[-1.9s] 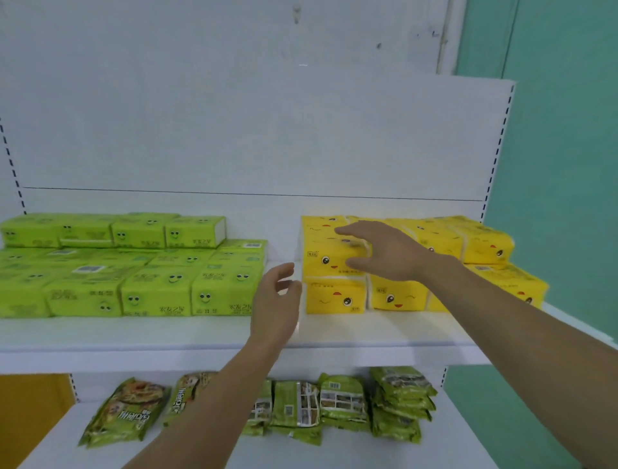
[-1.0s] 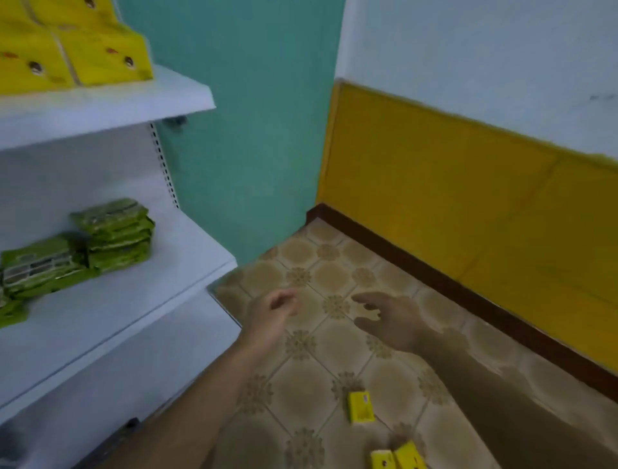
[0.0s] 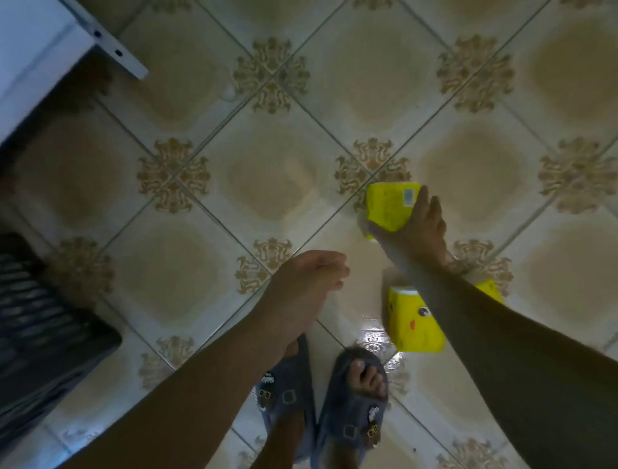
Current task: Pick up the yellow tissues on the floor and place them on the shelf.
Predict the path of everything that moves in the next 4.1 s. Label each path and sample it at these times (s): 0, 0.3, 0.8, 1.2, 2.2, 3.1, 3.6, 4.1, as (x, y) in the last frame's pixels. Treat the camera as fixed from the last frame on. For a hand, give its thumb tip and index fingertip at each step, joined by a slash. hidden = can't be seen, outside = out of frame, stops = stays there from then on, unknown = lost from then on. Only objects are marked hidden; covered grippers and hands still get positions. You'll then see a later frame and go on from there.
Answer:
left hand: (357, 269)/(354, 261) (313, 267)/(319, 264) unknown
right hand: (364, 222)/(424, 188) (368, 235)/(405, 196) unknown

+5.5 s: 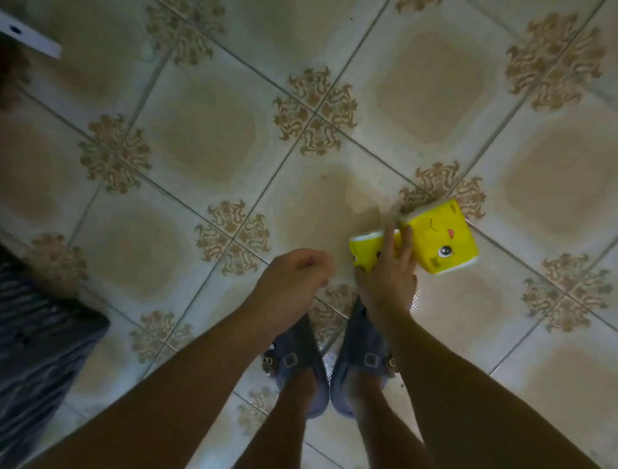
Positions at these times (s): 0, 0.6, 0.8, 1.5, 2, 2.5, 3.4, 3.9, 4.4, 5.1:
yellow tissue pack: (440, 237) (440, 237) (440, 237) (440, 237) (440, 237) (440, 237) (440, 237) (440, 237) (440, 237) (480, 145)

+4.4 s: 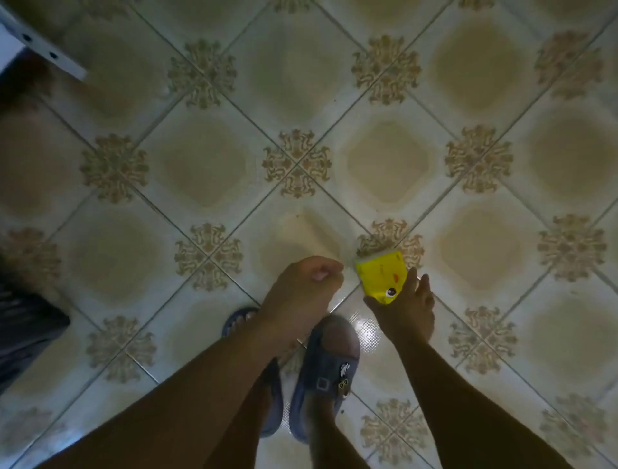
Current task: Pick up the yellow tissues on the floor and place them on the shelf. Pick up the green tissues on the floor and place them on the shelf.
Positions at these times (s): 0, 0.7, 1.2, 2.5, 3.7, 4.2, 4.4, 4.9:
yellow tissue pack: (382, 276) (391, 220) hidden hidden hidden hidden hidden hidden
left hand: (342, 274)/(347, 265) (241, 228)/(259, 210) unknown
right hand: (365, 297)/(415, 268) (371, 244)/(437, 190) unknown

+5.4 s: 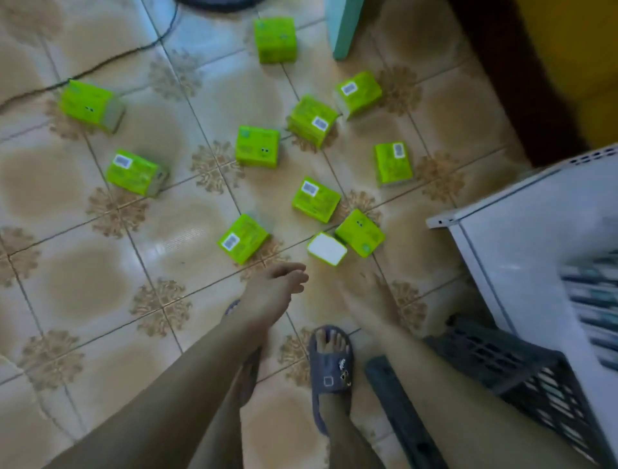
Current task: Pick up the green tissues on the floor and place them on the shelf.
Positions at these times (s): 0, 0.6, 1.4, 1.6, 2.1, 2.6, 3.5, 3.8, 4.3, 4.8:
left hand: (302, 272)/(308, 267) (288, 251)/(293, 248) unknown
right hand: (337, 283)/(356, 271) (312, 242)/(333, 236) unknown

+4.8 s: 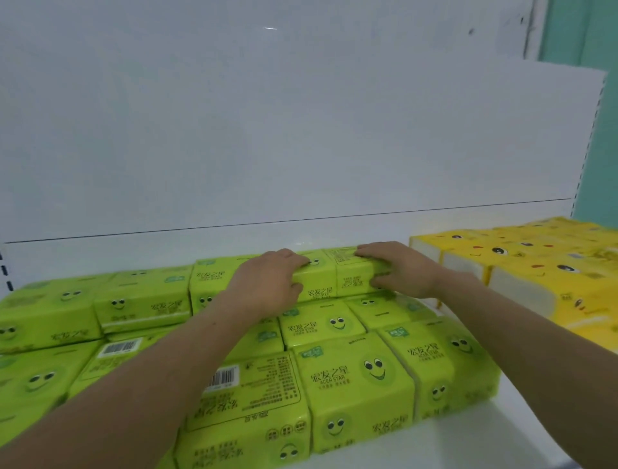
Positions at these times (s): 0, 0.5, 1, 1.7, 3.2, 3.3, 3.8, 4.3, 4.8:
green tissue pack: (359, 271) (357, 270) (374, 263) stops
left hand: (304, 274)/(312, 247) (305, 276)/(311, 247) (237, 320)/(238, 294) unknown
right hand: (370, 280)/(356, 247) (369, 282)/(354, 241) (309, 320)/(290, 281) unknown

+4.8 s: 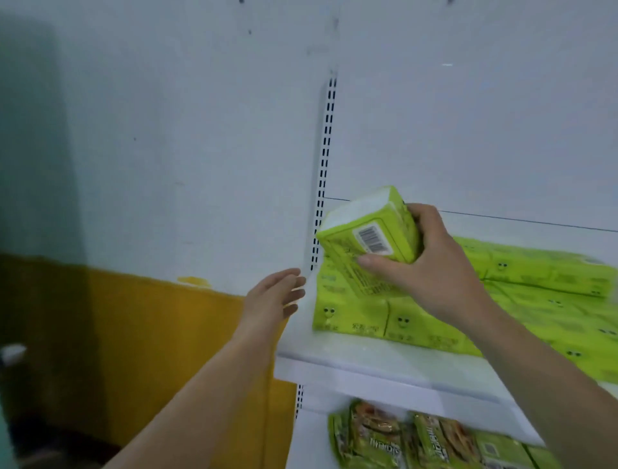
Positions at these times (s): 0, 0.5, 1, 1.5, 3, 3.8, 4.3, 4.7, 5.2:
green tissue pack: (369, 240) (348, 235) (340, 243) (340, 243) hidden hidden hidden (340, 245) (340, 245)
green tissue pack: outside outside outside outside outside outside outside outside (371, 266)
left hand: (294, 278)/(302, 272) (313, 233)/(312, 240) (322, 229)/(350, 246) (309, 226)/(337, 241) outside outside outside (111, 416)/(136, 413) (305, 250)/(312, 246)
right hand: (359, 259)/(392, 211) (339, 260)/(349, 220) (335, 259)/(339, 228) (331, 247)/(336, 215) outside outside outside outside/(169, 414) (380, 309)/(388, 221)

